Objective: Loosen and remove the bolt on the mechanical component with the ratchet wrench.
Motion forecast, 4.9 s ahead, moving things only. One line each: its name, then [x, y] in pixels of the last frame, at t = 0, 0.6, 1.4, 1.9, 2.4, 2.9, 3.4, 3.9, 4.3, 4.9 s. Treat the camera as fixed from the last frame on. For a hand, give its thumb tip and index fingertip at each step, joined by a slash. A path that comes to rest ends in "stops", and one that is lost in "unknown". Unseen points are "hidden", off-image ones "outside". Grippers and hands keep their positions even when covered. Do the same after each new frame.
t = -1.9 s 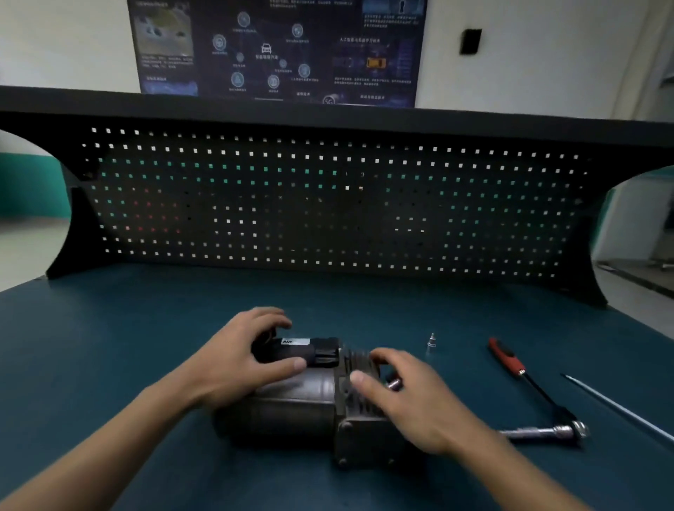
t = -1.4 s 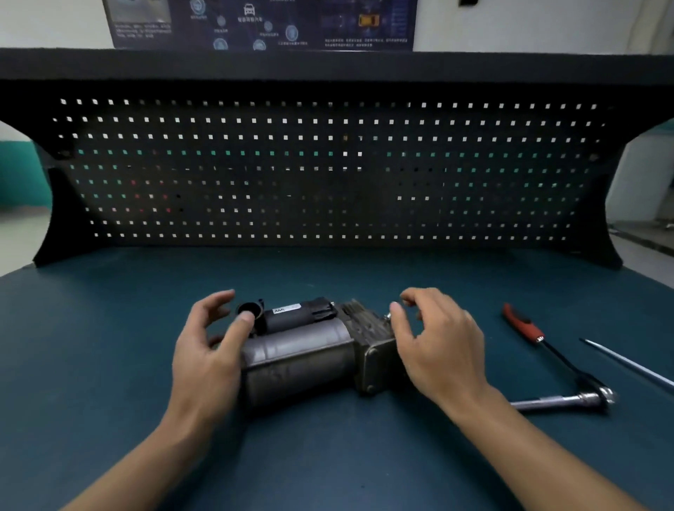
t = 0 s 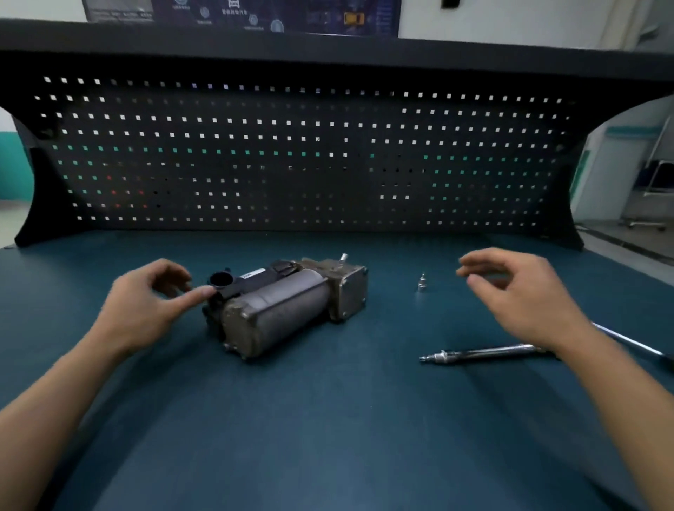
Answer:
gray metal compressor assembly: [289, 303] [291, 289] [296, 283] [277, 283] [271, 283] stops
red-handled ratchet wrench with extension: [537, 349] [496, 348] [433, 343] [427, 343] [416, 344] [418, 344] [416, 345] [417, 345] [417, 344] [414, 339]
left hand: [208, 291]/[190, 287] [253, 304]/[251, 276] [281, 302]/[260, 268] [278, 294]/[241, 278] [276, 294]/[236, 281] [278, 295]/[238, 280] [273, 293]/[235, 279] stops
right hand: [468, 280]/[455, 266] [469, 346]/[472, 327] [402, 353]/[425, 345] [404, 330]/[404, 325] [394, 332]/[392, 329] [395, 332]/[394, 327] [391, 333]/[389, 330] [395, 331]/[392, 329] [396, 332]/[391, 330] [425, 328]/[400, 333]

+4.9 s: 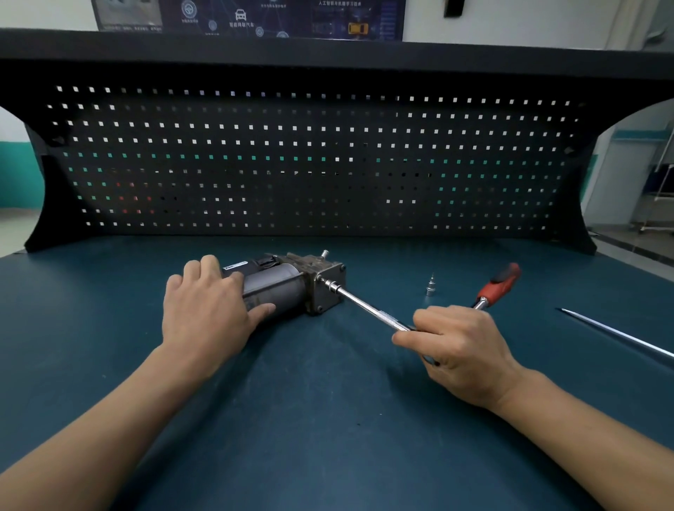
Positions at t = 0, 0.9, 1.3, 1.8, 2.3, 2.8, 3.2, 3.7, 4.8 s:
gray metal compressor assembly: [272, 288] [277, 286] [259, 292] [259, 292] [261, 294] [268, 293] [261, 299] [258, 303] [265, 359]
red-handled ratchet wrench with extension: [421, 346] [415, 334] [418, 330] [413, 315] [421, 328] [427, 318] [434, 315] [437, 306] [449, 300]
left hand: [276, 299]/[239, 282] [283, 307]/[264, 282] [384, 301]/[378, 297] [384, 291]/[367, 302] [322, 270]/[323, 253] [280, 319]/[265, 270] [280, 328]/[260, 279] [288, 326]/[263, 279] [386, 304]/[368, 313]
right hand: [432, 334]/[407, 339] [403, 324]/[389, 317] [401, 320]/[386, 303] [410, 303]/[432, 373] [399, 310]/[411, 317] [406, 304]/[437, 307] [416, 294]/[441, 299] [415, 303]/[438, 311] [437, 258]/[453, 291]

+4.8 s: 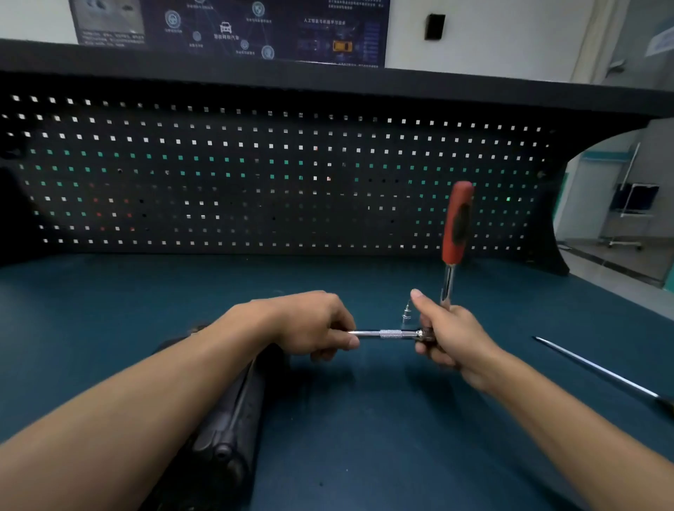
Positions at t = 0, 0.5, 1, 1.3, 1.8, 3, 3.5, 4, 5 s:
red-handled ratchet wrench with extension: [423, 335] [436, 342] [437, 336] [437, 340] [433, 340] [432, 344] [433, 342] [429, 342] [431, 349]
left hand: [358, 340]/[339, 350] [361, 347]/[346, 356] [360, 345]/[343, 351] [360, 346]/[345, 352] [367, 332]/[356, 349] [362, 340]/[353, 350] [363, 337]/[356, 351] stops
right hand: [412, 290]/[428, 324] [423, 305]/[434, 337] [428, 305]/[439, 331] [426, 314]/[436, 335] [419, 311]/[429, 339] [419, 294]/[407, 338] [415, 306]/[419, 337] [423, 306]/[430, 342] [419, 304]/[413, 344]

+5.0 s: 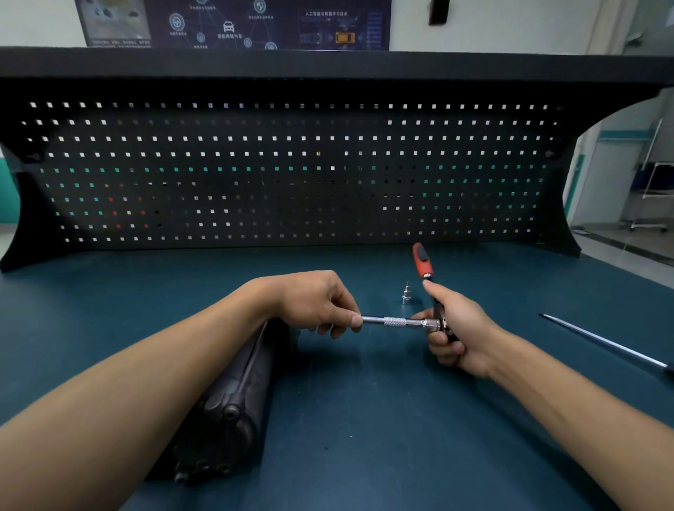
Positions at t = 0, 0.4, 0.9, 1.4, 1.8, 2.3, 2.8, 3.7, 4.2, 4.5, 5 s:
left hand: [359, 320]/[357, 332] [360, 320]/[357, 331] [363, 320]/[355, 329] [364, 312]/[356, 329] [365, 314]/[358, 323] [363, 306]/[359, 327] [362, 294]/[355, 316] [353, 308]/[345, 328] [353, 313]/[345, 323] [355, 300]/[349, 329] [350, 313]/[343, 329]
right hand: [421, 283]/[416, 322] [420, 290]/[433, 321] [416, 278]/[424, 313] [422, 269]/[422, 316] [419, 284]/[426, 310] [421, 281]/[432, 310] [420, 270]/[431, 309] [423, 270]/[423, 308] [426, 281]/[430, 309] [416, 280]/[424, 310] [413, 290]/[417, 316]

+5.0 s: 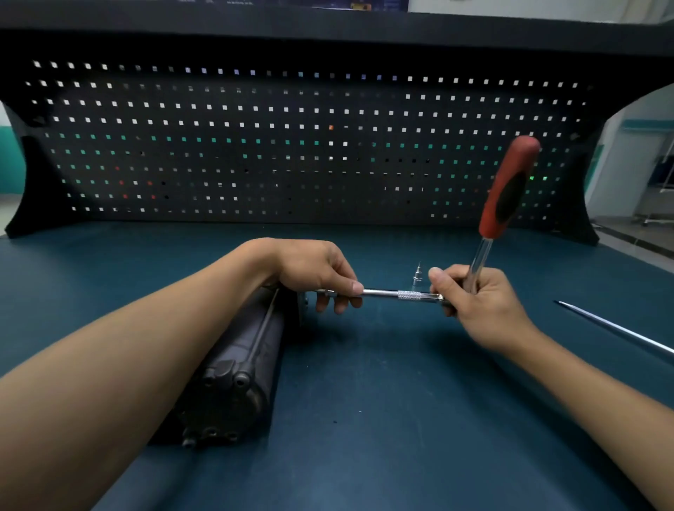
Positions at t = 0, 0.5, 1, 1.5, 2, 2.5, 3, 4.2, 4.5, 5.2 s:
red-handled ratchet wrench with extension: [442, 298] [452, 303] [452, 306] [449, 297] [449, 299] [449, 294] [453, 296] [452, 298] [453, 299] [452, 308]
right hand: [432, 269]/[433, 297] [445, 258]/[433, 298] [444, 263]/[435, 301] [442, 260]/[431, 294] [441, 262]/[432, 294] [447, 259]/[448, 292] [444, 257]/[434, 289] [442, 252]/[435, 295] [442, 244]/[433, 293] [429, 268]/[431, 299]

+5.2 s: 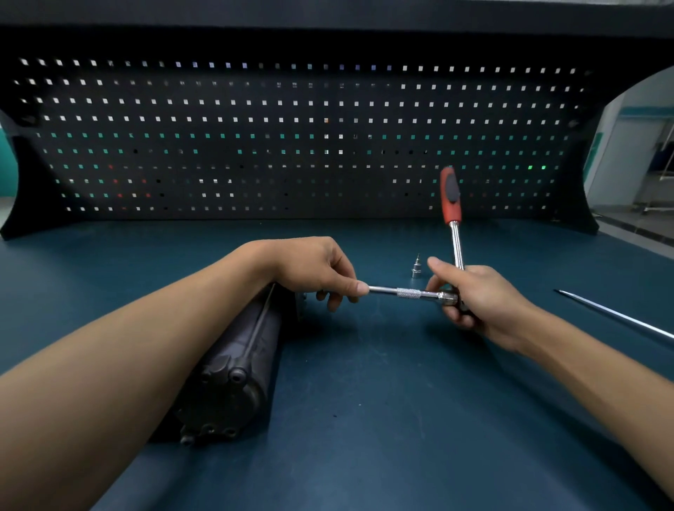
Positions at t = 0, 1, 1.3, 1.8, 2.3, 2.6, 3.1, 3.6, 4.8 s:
red-handled ratchet wrench with extension: [449, 298] [448, 292] [443, 287] [442, 282] [444, 291] [449, 277] [446, 279] stops
left hand: [369, 289]/[354, 303] [369, 285]/[352, 298] [369, 273]/[356, 298] [365, 279]/[353, 297] [364, 285]/[349, 301] [365, 283]/[354, 293] [362, 276]/[353, 299] [361, 283]/[348, 296] [362, 283]/[350, 296]
right hand: [425, 258]/[427, 290] [436, 242]/[424, 284] [433, 244]/[429, 279] [440, 244]/[432, 283] [425, 250]/[421, 289] [423, 259]/[438, 276] [436, 245]/[439, 272] [428, 257]/[425, 281] [444, 244]/[443, 274]

